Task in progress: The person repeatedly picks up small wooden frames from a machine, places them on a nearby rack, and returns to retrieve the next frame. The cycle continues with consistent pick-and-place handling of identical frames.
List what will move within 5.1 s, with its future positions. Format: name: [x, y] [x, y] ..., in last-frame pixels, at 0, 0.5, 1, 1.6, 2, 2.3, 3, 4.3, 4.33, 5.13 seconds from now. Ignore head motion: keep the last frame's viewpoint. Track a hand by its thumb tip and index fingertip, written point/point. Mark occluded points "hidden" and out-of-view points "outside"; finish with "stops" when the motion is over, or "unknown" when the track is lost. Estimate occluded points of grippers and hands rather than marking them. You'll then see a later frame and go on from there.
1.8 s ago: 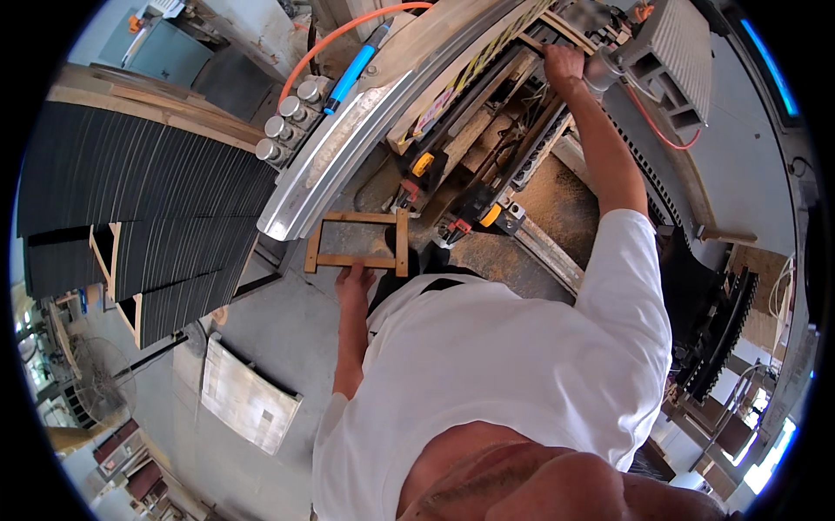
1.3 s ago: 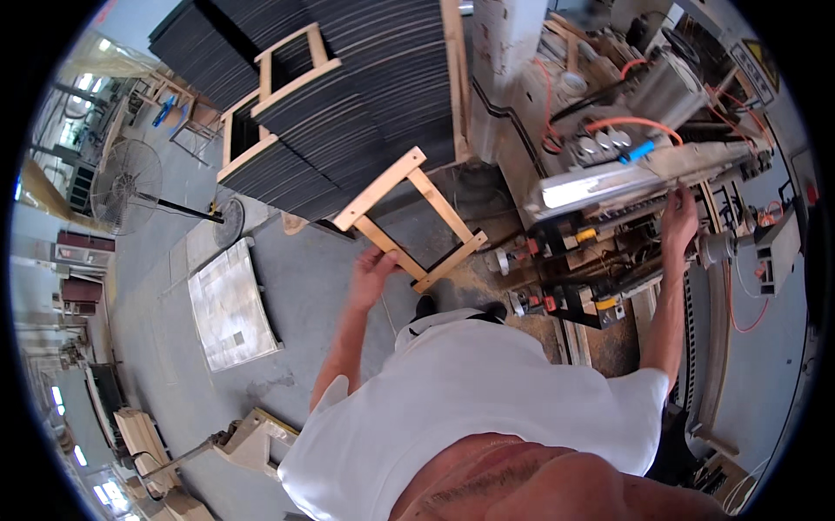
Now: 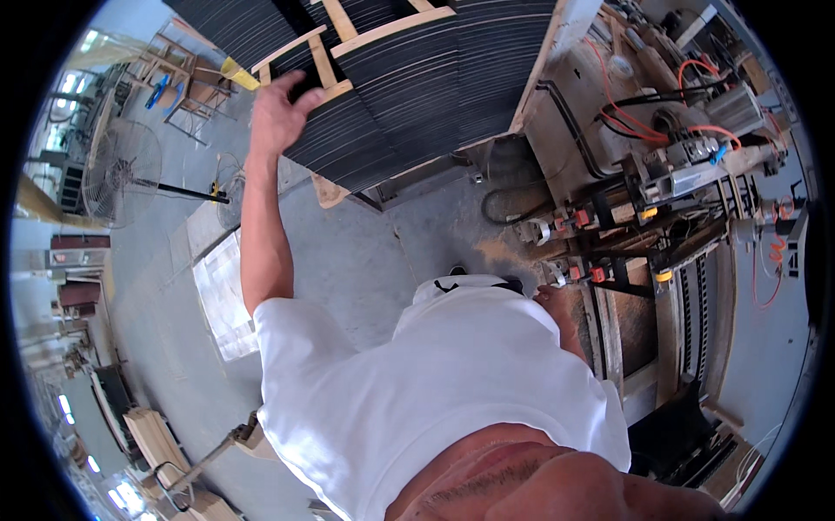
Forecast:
small wooden frame: [300, 72] [340, 77] stops
small wooden frame: [735, 202] [735, 202] [735, 202] [735, 202] [729, 196] [718, 200] [626, 231] [544, 212] [542, 209] [235, 113]
small wooden frame: hidden hidden outside [753, 402] [729, 325] [737, 289] [723, 199] [731, 187] [731, 186] [736, 193]
left hand: [316, 90]/[298, 73] [328, 85]/[306, 68] [595, 274]/[598, 269] [670, 245]/[666, 248] [719, 203]/[713, 212] [707, 209]/[707, 212] [589, 244]/[591, 249] [532, 232]/[529, 238] [530, 232]/[528, 237] [208, 136]/[220, 134]
right hand: [535, 299]/[539, 288] [588, 298]/[594, 285] outside [726, 421]/[734, 419] [707, 345]/[714, 340] [715, 308]/[720, 302] [707, 206]/[705, 203] [718, 192]/[715, 192] [718, 192]/[716, 192] [542, 255]/[542, 241]

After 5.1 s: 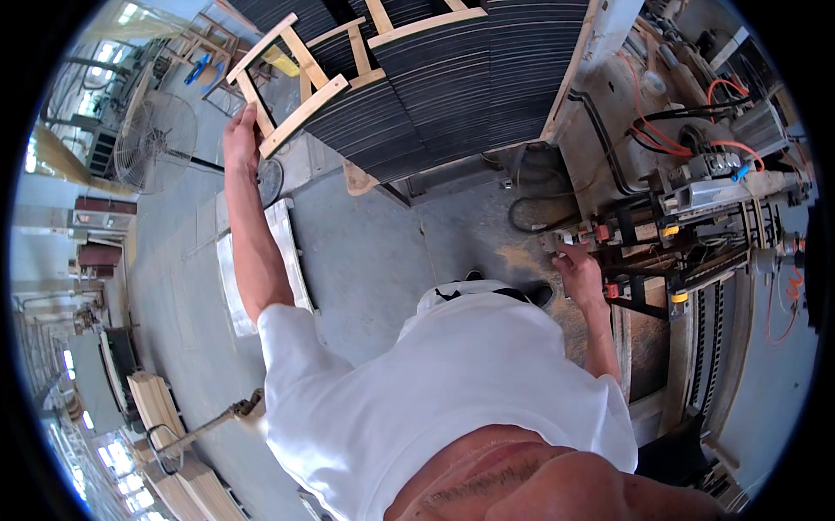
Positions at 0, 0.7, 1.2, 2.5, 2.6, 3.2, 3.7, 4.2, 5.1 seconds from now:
small wooden frame: [284, 85] [339, 58] [347, 62] stops
small wooden frame: [761, 224] [761, 224] [761, 224] [761, 224] [761, 224] [738, 230] [671, 264] [622, 234] [585, 235]
small wooden frame: hidden hidden hidden [746, 361] [742, 362] [742, 317] [734, 239] [752, 225] [751, 226]
left hand: [257, 103]/[268, 102] [357, 92]/[345, 71] [401, 75]/[394, 59] [683, 258]/[680, 259] [709, 252]/[703, 255] [723, 233]/[721, 237] [622, 258]/[618, 265] [583, 240]/[579, 247] [563, 243]/[557, 249]
right hand: [561, 262]/[564, 248] [547, 301]/[552, 292] [625, 340]/[636, 332] [727, 378]/[734, 376] [723, 378]/[729, 377] [726, 335]/[732, 331] [720, 245]/[722, 237] [739, 234]/[740, 225] [742, 228]/[741, 224]

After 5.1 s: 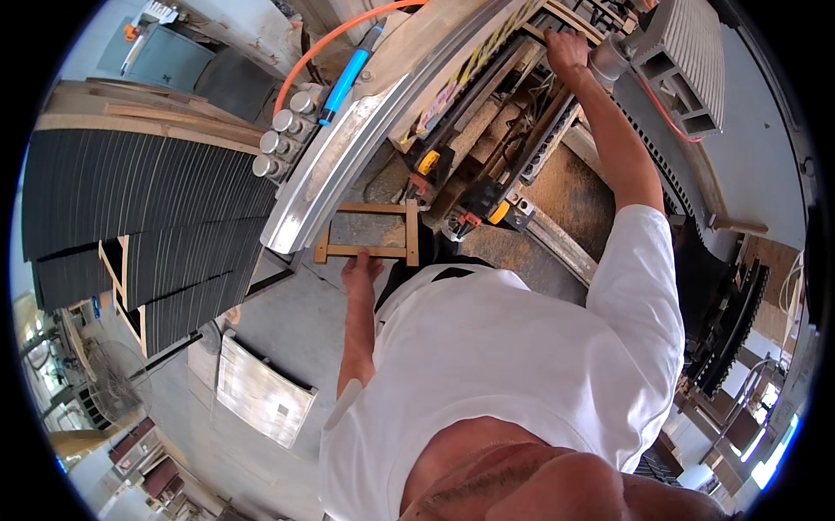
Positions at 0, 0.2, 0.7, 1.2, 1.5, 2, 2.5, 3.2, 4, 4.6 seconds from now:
small wooden frame: [368, 232] [358, 240] [224, 329] [129, 319] [135, 280] [126, 317] stops
small wooden frame: [561, 29] [559, 28] [549, 43] [549, 43] [549, 43] [549, 43] [549, 43] [549, 43] [503, 117] [458, 190]
small wooden frame: hidden hidden hidden hidden hidden hidden outside [676, 275] [640, 204] [537, 72]
left hand: [364, 249]/[369, 253] [356, 258]/[361, 262] [232, 355]/[239, 346] [120, 345]/[125, 337] [122, 299]/[126, 301] [209, 312]/[210, 305] [378, 285]/[383, 274] [401, 237]/[403, 233] [547, 38]/[552, 47] [427, 214]/[433, 219]
right hand: [553, 41]/[549, 38] [554, 42]/[548, 36] [469, 73]/[466, 54] [382, 293]/[378, 278] [415, 300]/[416, 288] [424, 287]/[427, 271] outside [645, 323]/[657, 313] [625, 245]/[630, 237] [527, 95]/[523, 83]

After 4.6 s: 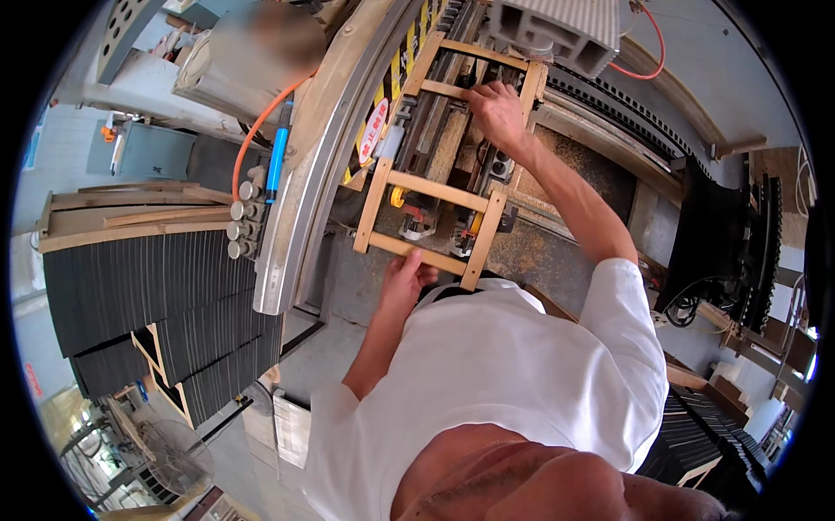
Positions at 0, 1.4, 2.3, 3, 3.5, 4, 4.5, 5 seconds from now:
small wooden frame: [429, 223] [378, 276] [298, 335] [172, 388] [164, 393] [168, 400] stops
small wooden frame: [475, 78] [489, 17] [476, 24] [484, 27] stops
left hand: [416, 249]/[425, 252] [381, 290]/[386, 292] [318, 355]/[320, 347] [166, 407]/[170, 401] [168, 392]/[160, 389] [185, 383]/[171, 378] [171, 404]/[161, 398] [375, 329]/[379, 314]
right hand: [477, 103]/[469, 93] [485, 35]/[477, 32] [453, 47]/[451, 33] [398, 318]/[394, 307] [427, 320]/[425, 308] [431, 312]/[432, 301] [494, 338]/[496, 327] [667, 497]/[679, 494]

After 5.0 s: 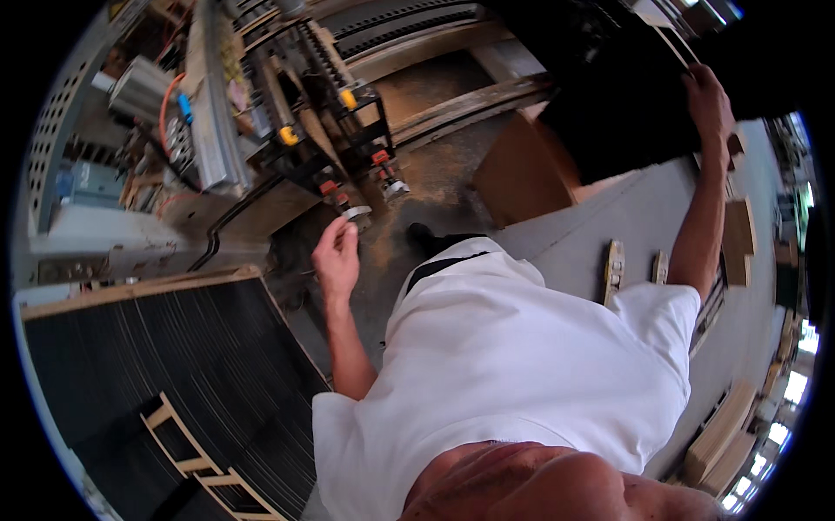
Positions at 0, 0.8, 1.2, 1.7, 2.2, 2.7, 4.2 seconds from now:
small wooden frame: [265, 29] [265, 29] [279, 50] [305, 89] [323, 174] [318, 214] [333, 245]
small wooden frame: [685, 59] outside outside [282, 26] [270, 45] [255, 27] [254, 23]
left hand: [350, 229]/[344, 219] [297, 70]/[306, 73] [273, 45]/[282, 42] [315, 127]/[328, 126] [339, 211]/[350, 207] [333, 240]/[343, 237] [350, 253]/[356, 253]
right hand: [687, 72]/[691, 65] [424, 2]/outside [427, 15]/[425, 13] [304, 57]/[297, 55] [293, 71]/[279, 72] [274, 44]/[265, 48] [269, 38]/[263, 42]

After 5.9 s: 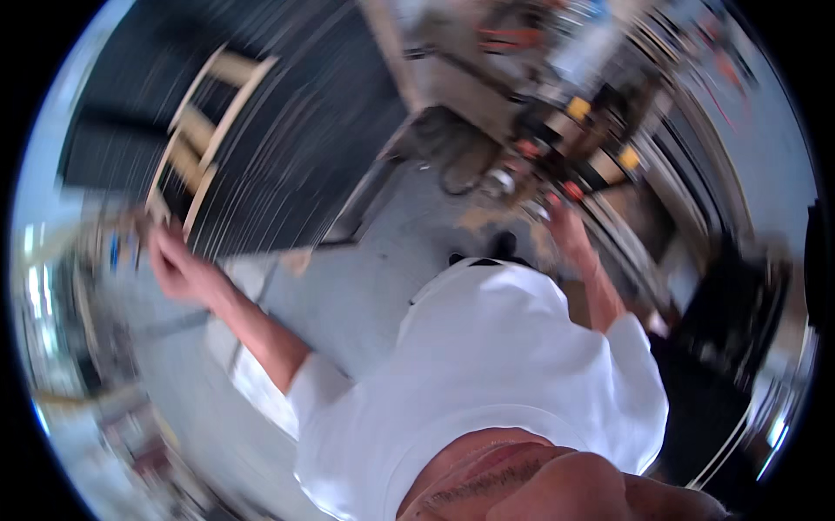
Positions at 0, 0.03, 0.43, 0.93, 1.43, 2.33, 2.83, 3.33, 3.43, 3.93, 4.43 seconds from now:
small wooden frame: hidden hidden [673, 49] [673, 49] [673, 49] [656, 105] [615, 137] [562, 141] [554, 144] [533, 164] [518, 139]
small wooden frame: hidden hidden [722, 462] [775, 385] [733, 163] [683, 97] [665, 72] [661, 60] [660, 58] [657, 48] [659, 48]
left hand: [172, 203]/[176, 196] [193, 216]/[201, 207] [530, 209]/[532, 208] [528, 199]/[529, 199] [619, 111]/[617, 117] [614, 122]/[617, 129] [554, 176]/[557, 183] [510, 181]/[512, 189] [505, 183]/[509, 191] [502, 196]/[503, 201] [482, 177]/[487, 181]
right hand: [554, 229]/[554, 220] [561, 214]/[561, 206] [764, 371]/[773, 376] [760, 391]/[770, 387] [711, 191]/[715, 178] [667, 107]/[666, 98] [645, 80]/[644, 73] [645, 62]/[643, 60] [643, 60]/[641, 57] [647, 54]/[643, 51] [648, 49]/[647, 52]

